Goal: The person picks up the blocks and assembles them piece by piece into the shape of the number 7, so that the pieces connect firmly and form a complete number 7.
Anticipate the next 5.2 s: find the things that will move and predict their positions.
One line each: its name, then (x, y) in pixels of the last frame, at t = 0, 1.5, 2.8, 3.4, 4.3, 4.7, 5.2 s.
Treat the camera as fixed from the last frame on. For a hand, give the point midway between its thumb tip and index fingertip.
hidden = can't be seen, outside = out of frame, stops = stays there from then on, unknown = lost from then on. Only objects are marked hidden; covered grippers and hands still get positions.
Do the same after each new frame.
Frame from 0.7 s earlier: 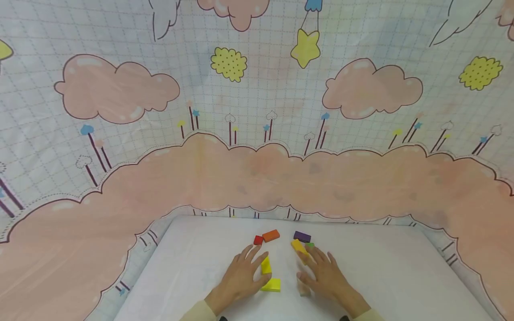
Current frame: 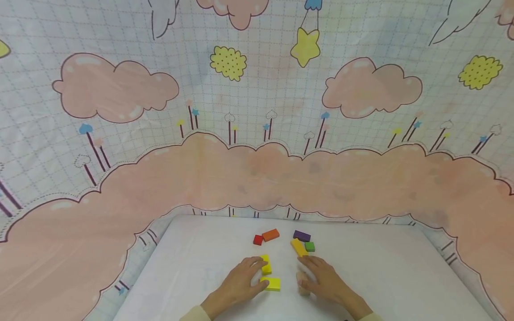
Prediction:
yellow rectangular block: (271, 284) (271, 284) (272, 286) (274, 287) (279, 288) stops
plain wooden block: (303, 284) (303, 283) (301, 281) (298, 278) (295, 273) stops
left hand: (263, 273) (260, 282) (261, 288) (265, 289) (271, 291) (273, 291) (275, 291)
right hand: (291, 269) (297, 279) (296, 277) (294, 274) (291, 269) stops

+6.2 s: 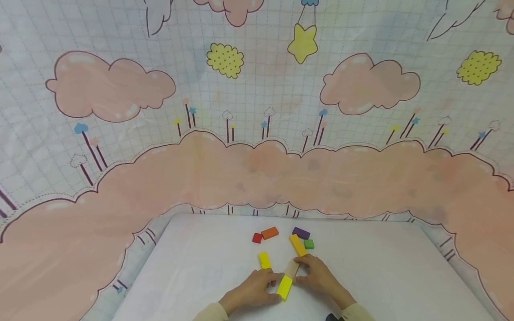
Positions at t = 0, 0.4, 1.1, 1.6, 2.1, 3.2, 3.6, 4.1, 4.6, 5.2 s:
right hand: (288, 270) (288, 270) (289, 270) (290, 270) (291, 269) (291, 270) (290, 270) (290, 266) (287, 258) (284, 258)

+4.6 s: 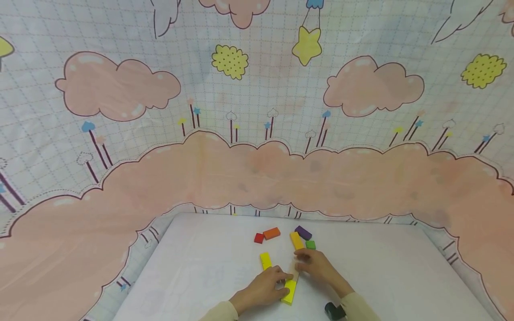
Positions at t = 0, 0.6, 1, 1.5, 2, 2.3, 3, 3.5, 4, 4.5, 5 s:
right hand: (289, 259) (285, 259) (281, 258) (277, 260) (272, 259) (269, 259) (263, 262) (264, 262) (265, 261) (266, 258) (271, 254)

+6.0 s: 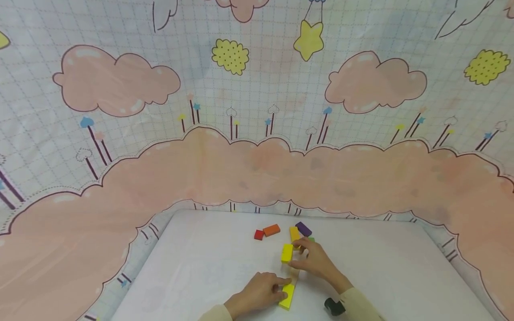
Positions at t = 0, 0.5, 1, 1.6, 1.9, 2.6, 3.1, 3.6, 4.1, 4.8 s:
yellow rectangular block: (287, 254) (297, 257) (306, 259) (309, 260) (308, 259) (300, 259) stops
right hand: (283, 253) (293, 257) (303, 260) (307, 260) (306, 258) (299, 258) (296, 257) stops

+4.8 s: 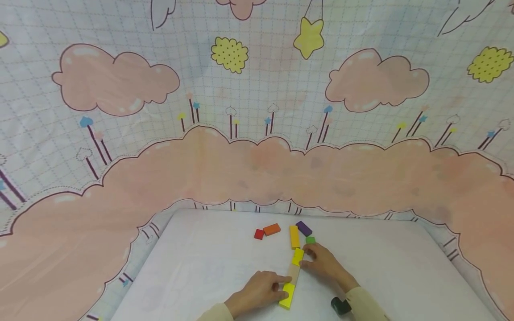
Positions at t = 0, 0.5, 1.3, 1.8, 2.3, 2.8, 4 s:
left hand: (285, 287) (286, 289) (286, 290) (284, 272) (289, 269) stops
right hand: (295, 256) (295, 258) (295, 259) (294, 259) (295, 260) (295, 260) (296, 242)

